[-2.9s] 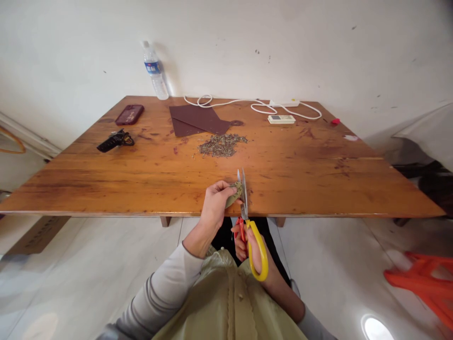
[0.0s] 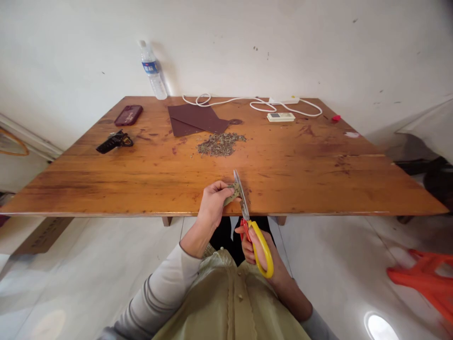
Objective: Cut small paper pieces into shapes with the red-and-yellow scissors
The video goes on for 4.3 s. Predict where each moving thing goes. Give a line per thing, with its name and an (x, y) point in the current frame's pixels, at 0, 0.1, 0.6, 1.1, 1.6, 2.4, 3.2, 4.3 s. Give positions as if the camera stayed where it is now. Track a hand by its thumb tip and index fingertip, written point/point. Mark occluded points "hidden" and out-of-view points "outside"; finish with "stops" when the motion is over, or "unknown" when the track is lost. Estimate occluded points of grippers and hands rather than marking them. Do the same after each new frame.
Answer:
red-and-yellow scissors: (250, 221) (250, 221) (254, 223) (254, 220) (269, 218) (263, 206) (249, 209) (253, 209)
small greenish patterned paper piece: (234, 192) (234, 193) (234, 192) (232, 191) (242, 195) (234, 161) (223, 161) (233, 167)
left hand: (238, 191)/(230, 194) (239, 191)/(229, 194) (240, 190)/(231, 192) (237, 186)/(227, 189) (239, 198)/(240, 204) (234, 166)/(236, 167) (229, 163)/(221, 170) (237, 167)/(224, 174)

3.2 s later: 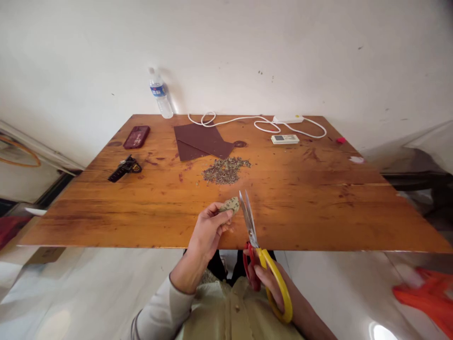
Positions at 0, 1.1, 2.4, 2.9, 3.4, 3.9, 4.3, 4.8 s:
small greenish patterned paper piece: (231, 205) (241, 212) (242, 211) (241, 211) (241, 213) (239, 214) stops

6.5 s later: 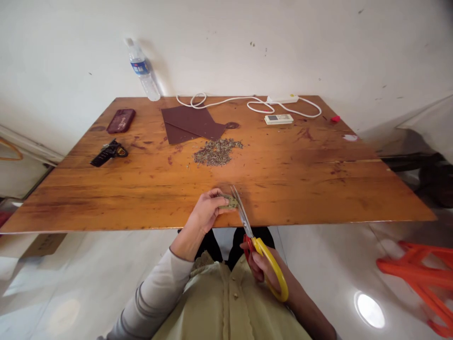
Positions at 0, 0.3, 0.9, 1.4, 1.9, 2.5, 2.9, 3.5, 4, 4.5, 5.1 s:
right hand: (251, 249)/(240, 248) (249, 250)/(237, 246) (245, 247)/(235, 239) (246, 247)/(232, 240) (245, 244)/(234, 238) (247, 246)/(236, 241) (248, 246)/(238, 245) (249, 246)/(241, 244) (251, 246)/(241, 242) (253, 247)/(241, 240) (253, 242)/(244, 246)

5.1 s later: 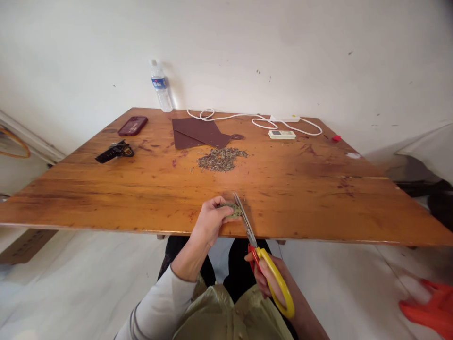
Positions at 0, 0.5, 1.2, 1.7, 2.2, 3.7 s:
red-and-yellow scissors: (256, 247) (250, 244) (245, 249) (250, 254) (247, 249) (249, 250)
right hand: (256, 256)/(245, 263) (259, 256)/(239, 263) (237, 282)/(239, 281) (236, 290)/(230, 261) (240, 273)/(233, 254) (247, 266)/(234, 256)

